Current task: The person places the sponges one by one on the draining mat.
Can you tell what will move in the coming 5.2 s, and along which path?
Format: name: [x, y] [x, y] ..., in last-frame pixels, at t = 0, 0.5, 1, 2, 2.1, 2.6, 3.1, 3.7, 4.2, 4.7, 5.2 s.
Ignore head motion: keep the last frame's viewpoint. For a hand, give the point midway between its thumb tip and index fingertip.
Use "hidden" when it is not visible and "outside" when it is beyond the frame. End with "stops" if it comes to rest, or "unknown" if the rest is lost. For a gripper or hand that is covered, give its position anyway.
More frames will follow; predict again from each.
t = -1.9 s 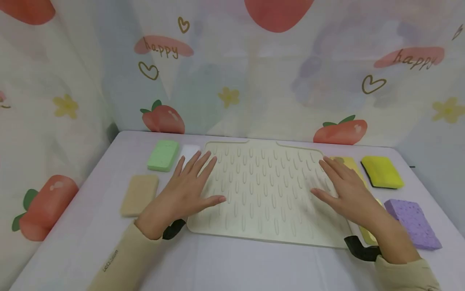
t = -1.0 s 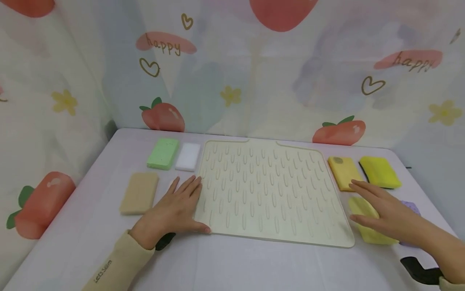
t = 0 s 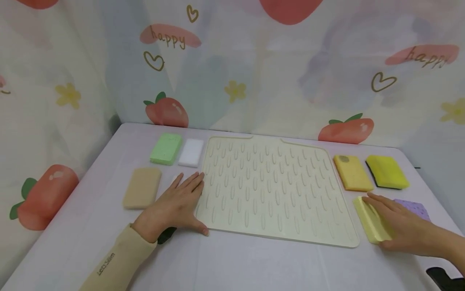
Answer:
pale yellow sponge: [378, 219] [376, 215] [365, 207] [323, 199] [320, 199] [296, 197] [278, 200] [256, 200] [240, 202] [226, 203] [218, 202]
right hand: [376, 220] [374, 216] [361, 207] [320, 199] [316, 198] [295, 195] [278, 198] [255, 200] [240, 202] [228, 202] [218, 201]

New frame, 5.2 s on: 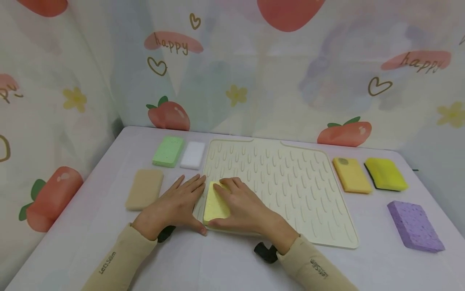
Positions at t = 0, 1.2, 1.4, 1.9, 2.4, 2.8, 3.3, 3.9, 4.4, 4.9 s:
right hand: [220, 202] [237, 194] [249, 194] [273, 195] [292, 196] [311, 199] [333, 202] [363, 205] [386, 207] [396, 215]

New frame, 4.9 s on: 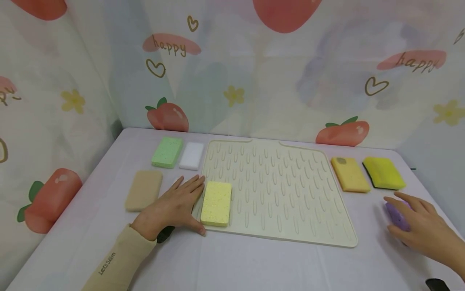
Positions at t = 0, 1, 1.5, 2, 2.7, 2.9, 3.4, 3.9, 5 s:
purple sponge: [413, 225] [413, 224] [413, 222] [403, 218] [387, 212] [383, 211] [371, 207] [358, 204] [325, 201]
right hand: [394, 213] [400, 216] [401, 217] [392, 213] [375, 210] [371, 210] [361, 208] [348, 204] [318, 203]

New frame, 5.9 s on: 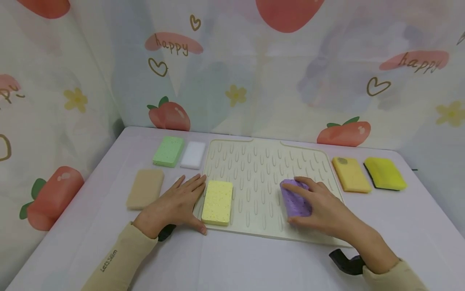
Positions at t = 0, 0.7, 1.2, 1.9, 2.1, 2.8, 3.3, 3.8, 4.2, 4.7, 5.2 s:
purple sponge: [297, 200] [277, 202] [264, 203] [257, 207] [257, 207] [251, 206] stops
right hand: [292, 203] [273, 205] [259, 206] [253, 207] [257, 208] [249, 209] [261, 202] [285, 189] [301, 186] [321, 181] [335, 176]

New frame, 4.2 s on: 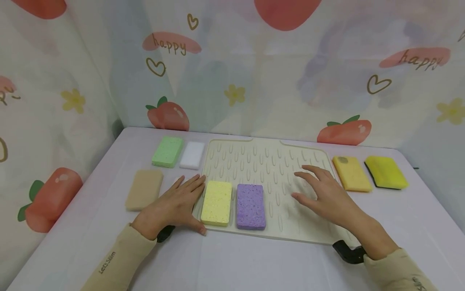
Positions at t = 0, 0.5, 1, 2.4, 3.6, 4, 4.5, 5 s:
orange-yellow sponge with round sticker: [352, 174] [352, 174] [352, 174] [351, 173] [353, 173] [351, 174] [348, 175] [340, 180]
right hand: [300, 185] [321, 181] [335, 176] [350, 171] [353, 170] [352, 169] [347, 170] [341, 175]

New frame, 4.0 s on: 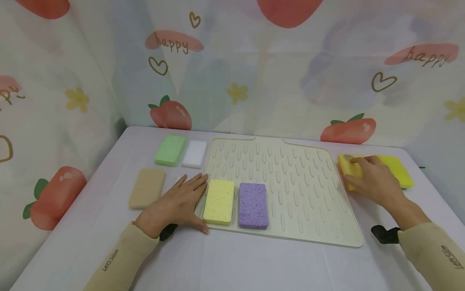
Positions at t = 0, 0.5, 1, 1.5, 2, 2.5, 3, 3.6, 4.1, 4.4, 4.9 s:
orange-yellow sponge with round sticker: [355, 173] [352, 175] [343, 180] [331, 185] [320, 191] [306, 198] [295, 204] [289, 208] stops
right hand: [356, 169] [351, 169] [344, 174] [333, 179] [322, 185] [309, 192] [296, 197] [288, 202] [287, 203] [287, 203] [299, 194]

